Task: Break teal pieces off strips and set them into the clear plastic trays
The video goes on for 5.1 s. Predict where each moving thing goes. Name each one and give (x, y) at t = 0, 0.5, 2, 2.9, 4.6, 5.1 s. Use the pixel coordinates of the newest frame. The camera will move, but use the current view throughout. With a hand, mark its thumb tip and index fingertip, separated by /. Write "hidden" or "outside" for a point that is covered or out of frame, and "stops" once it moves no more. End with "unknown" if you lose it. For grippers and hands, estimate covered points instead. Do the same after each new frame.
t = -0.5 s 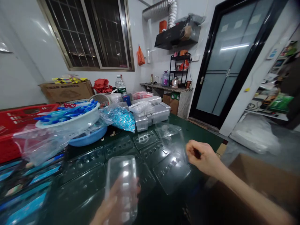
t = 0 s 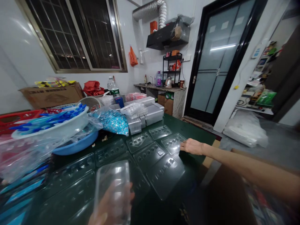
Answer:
stack of clear blister trays: (113, 194) (135, 196) (135, 197) (138, 202) hidden hidden
clear plastic tray: hidden hidden (159, 169) (185, 152) stops
clear plastic tray: hidden hidden hidden hidden (179, 119) (170, 123)
left hand: (108, 201)/(116, 181) (134, 188)/(139, 180) (138, 187)/(136, 175) (136, 192)/(142, 181) unknown
right hand: (186, 149)/(185, 151) (145, 199)/(146, 196) (170, 180)/(173, 185) (180, 171)/(177, 167) (184, 128)/(183, 128) (177, 125)/(176, 125)

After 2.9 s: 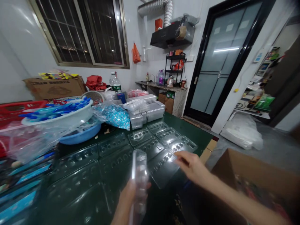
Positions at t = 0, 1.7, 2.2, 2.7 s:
stack of clear blister trays: (139, 184) hidden hidden (136, 168)
clear plastic tray: hidden (178, 117) (170, 120) (166, 120)
right hand: (178, 162)/(174, 158) (183, 125)/(182, 125) (176, 122)/(175, 122) (131, 177)/(135, 183)

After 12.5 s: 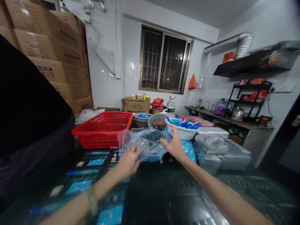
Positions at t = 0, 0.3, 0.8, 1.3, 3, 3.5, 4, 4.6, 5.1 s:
white basin of blue pens: (183, 128) (183, 128) (183, 128) (182, 129) (189, 128) stops
clear plastic bag of teal strips: (144, 143) (147, 143) (146, 142) (149, 144) (166, 125) (167, 125) (163, 131) (157, 139) (157, 139)
small stack of clear molded trays: hidden hidden hidden hidden (151, 142) (142, 134) (165, 145) (213, 167) (253, 143)
left hand: (138, 161)/(145, 149) (142, 158)/(146, 149) (143, 144)/(144, 138) (137, 164)/(141, 151) (152, 146)/(153, 141) (137, 137)/(142, 133) unknown
right hand: (162, 138)/(172, 124) (147, 157)/(142, 145) (161, 142)/(156, 140) (187, 125)/(187, 125) (173, 125)/(173, 127) (172, 126)/(172, 126) unknown

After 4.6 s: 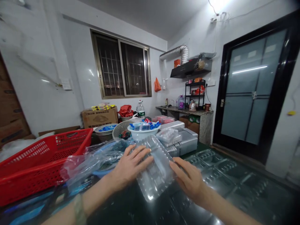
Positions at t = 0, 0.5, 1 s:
small stack of clear molded trays: (155, 166) (191, 131) (188, 135)
left hand: (142, 163)/(152, 159) (114, 164)/(119, 149) (97, 181)/(104, 162)
right hand: (178, 175)/(171, 165) (200, 142)/(201, 137) (195, 142)/(193, 137)

